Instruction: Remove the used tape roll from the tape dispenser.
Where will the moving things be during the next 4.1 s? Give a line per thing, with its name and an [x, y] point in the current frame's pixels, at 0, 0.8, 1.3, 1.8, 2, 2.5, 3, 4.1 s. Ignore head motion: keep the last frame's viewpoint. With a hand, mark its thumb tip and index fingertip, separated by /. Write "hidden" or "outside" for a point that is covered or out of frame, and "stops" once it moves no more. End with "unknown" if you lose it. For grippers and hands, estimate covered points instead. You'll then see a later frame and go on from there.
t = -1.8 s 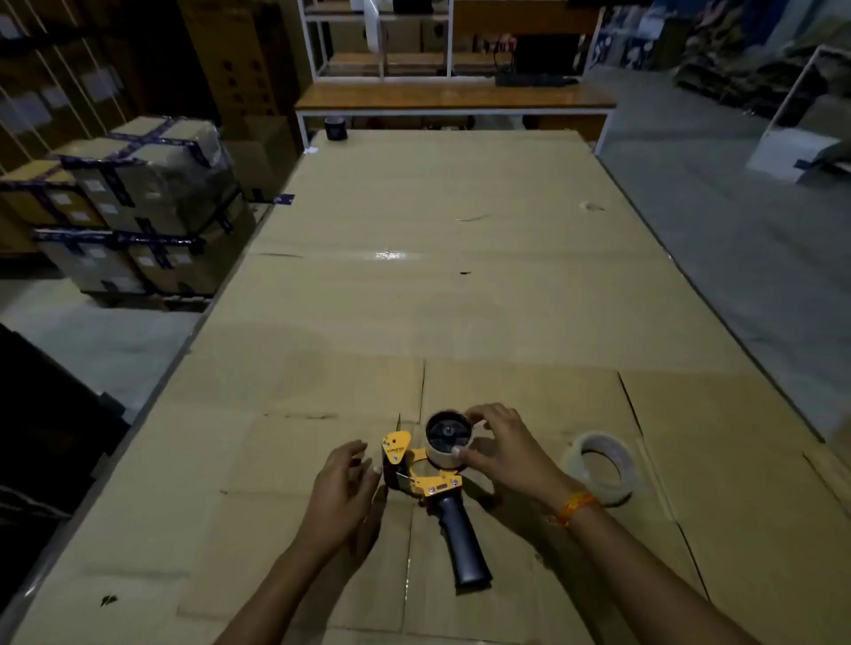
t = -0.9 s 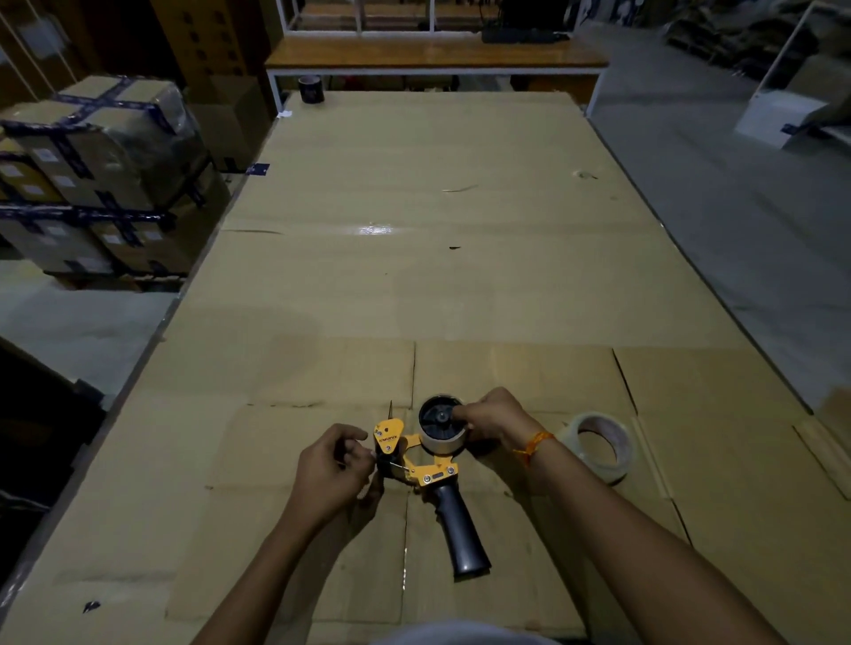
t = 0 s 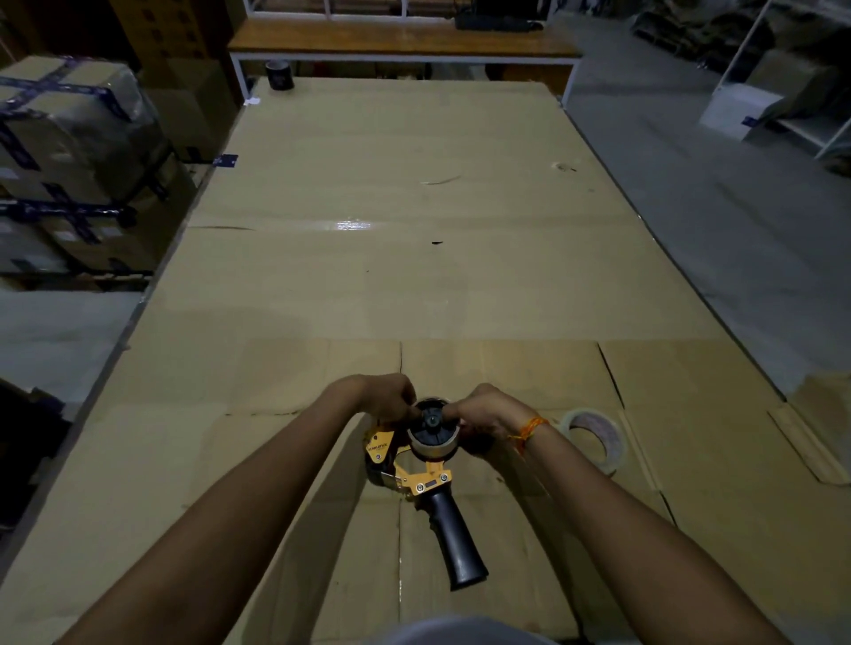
yellow and black tape dispenser: [425, 479] [425, 479] [424, 479] [429, 478] [434, 485] [433, 462] [398, 469] [409, 476]
empty tape roll core: [433, 428] [433, 425] [430, 426] [448, 428] [452, 432] [445, 398] [400, 400] [412, 412]
left hand: [416, 412]/[406, 419] [417, 400]/[405, 390] [386, 472]/[357, 454] [414, 452]/[379, 419] [447, 461]/[433, 380] [447, 429]/[440, 379] [415, 430]/[401, 387] [438, 407]/[415, 390]
right hand: [442, 421]/[457, 422] [447, 430]/[460, 434] [445, 430]/[453, 432] [452, 429]/[465, 437] [460, 430]/[468, 446] [432, 479]/[438, 431] [418, 440]/[423, 387] [435, 385]/[418, 390]

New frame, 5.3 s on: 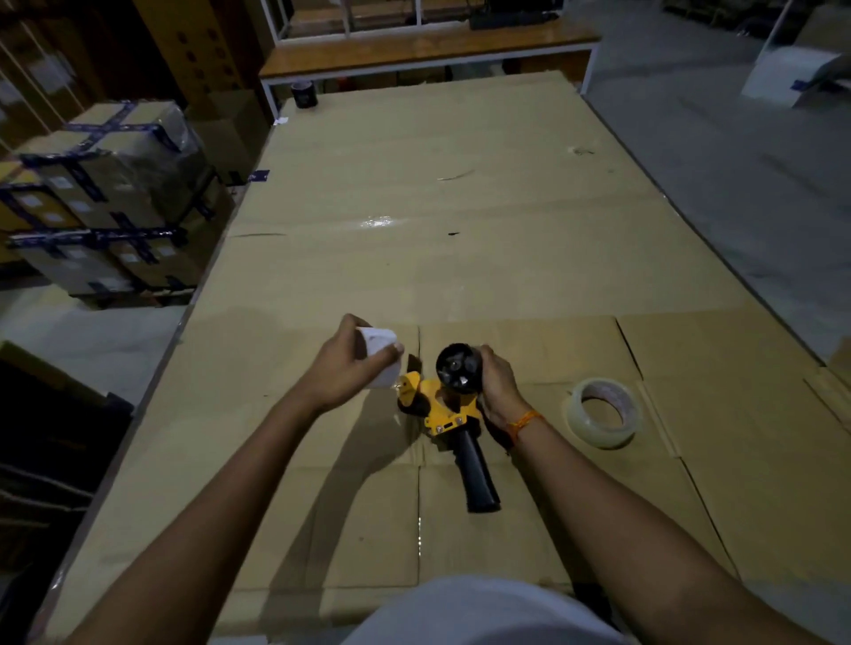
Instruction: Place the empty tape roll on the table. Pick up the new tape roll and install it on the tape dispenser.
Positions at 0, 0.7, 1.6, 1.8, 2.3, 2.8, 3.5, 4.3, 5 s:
yellow and black tape dispenser: [449, 416] [444, 429] stops
empty tape roll core: [378, 355] [421, 354] [542, 348] stops
full clear tape roll: [602, 412] [602, 412] [602, 412] [602, 412] [602, 412] [602, 412] [599, 406] [450, 375] [446, 388]
left hand: [400, 344]/[369, 344] [458, 348]/[417, 346] [406, 398]/[407, 396] [388, 425]/[392, 422] [389, 458]/[387, 427] [386, 467]/[388, 436] [404, 478]/[415, 454] [413, 482]/[421, 452] [418, 468]/[416, 449]
right hand: [476, 348]/[459, 360] [459, 401]/[457, 353] [520, 371]/[562, 346] [524, 379]/[565, 357] [423, 457]/[414, 418] [441, 450]/[438, 394] [573, 432]/[599, 385] [441, 410]/[442, 343] [439, 419]/[443, 358]

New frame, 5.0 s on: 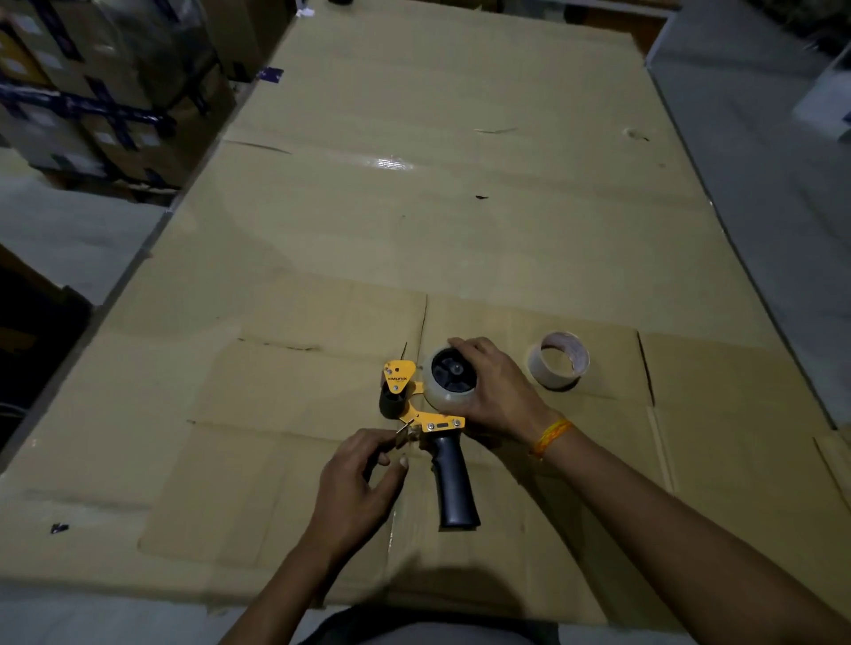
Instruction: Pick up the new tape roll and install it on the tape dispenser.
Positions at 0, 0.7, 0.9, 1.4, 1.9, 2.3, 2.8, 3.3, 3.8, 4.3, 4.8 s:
yellow and black tape dispenser: [437, 422] [440, 423] [440, 423] [440, 423] [440, 423] [440, 423] [437, 428] [438, 426] [441, 422] [450, 413] [457, 404]
full clear tape roll: [452, 378] [448, 376] [449, 375] [451, 377] [450, 377] [449, 379] [443, 377] [437, 377] [433, 374] [426, 370] [423, 366]
left hand: [404, 460]/[407, 440] [403, 409]/[401, 401] [428, 397]/[416, 382] [436, 392]/[414, 387] [422, 383]/[416, 386] [425, 402]/[413, 406] [419, 409]/[404, 416] [415, 427]/[400, 436] [396, 433]/[384, 427] [369, 437]/[362, 432] [368, 414]/[362, 412]
right hand: [437, 409]/[452, 340] [468, 408]/[433, 340] [468, 411]/[434, 341] [467, 414]/[437, 340] [468, 412]/[438, 340] [465, 406]/[436, 338] [429, 451]/[451, 448] [432, 443]/[450, 442] [441, 441]/[463, 434] [459, 436]/[473, 415] [472, 425]/[482, 407]

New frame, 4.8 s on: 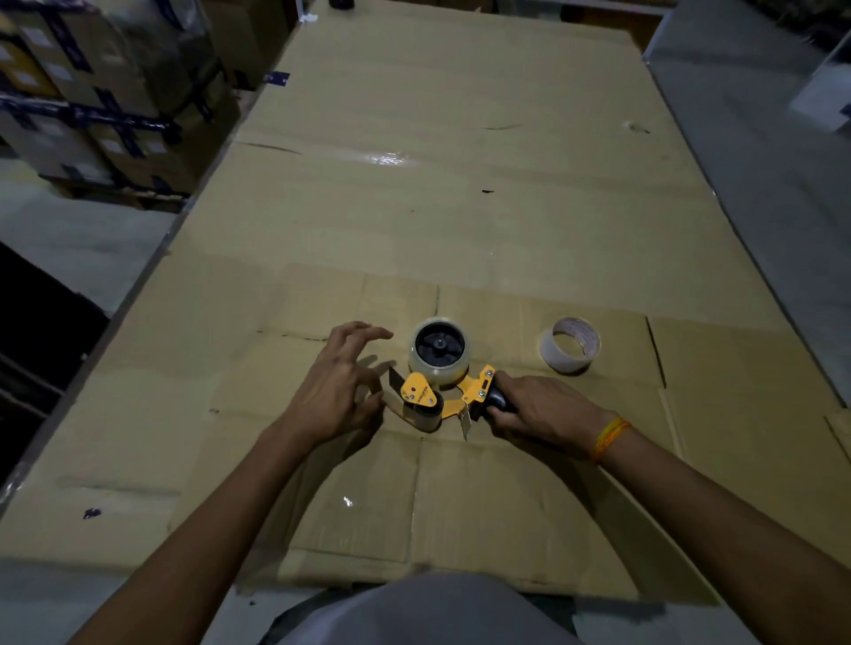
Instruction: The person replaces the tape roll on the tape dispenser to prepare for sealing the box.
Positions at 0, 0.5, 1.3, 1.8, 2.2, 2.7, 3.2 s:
full clear tape roll: [439, 351] [436, 349] [435, 347] [435, 348] [438, 349] [447, 351] [493, 347]
left hand: [387, 398]/[381, 396] [394, 377]/[390, 373] [388, 379]/[391, 375] [388, 373]/[394, 373] [385, 374]/[394, 370] [366, 350]/[375, 343] [366, 350]/[369, 350]
right hand: [488, 408]/[497, 390] [488, 400]/[488, 381] [469, 404]/[502, 393] [464, 400]/[499, 395] [464, 404]/[501, 399] [451, 421]/[476, 433] [459, 392]/[460, 428]

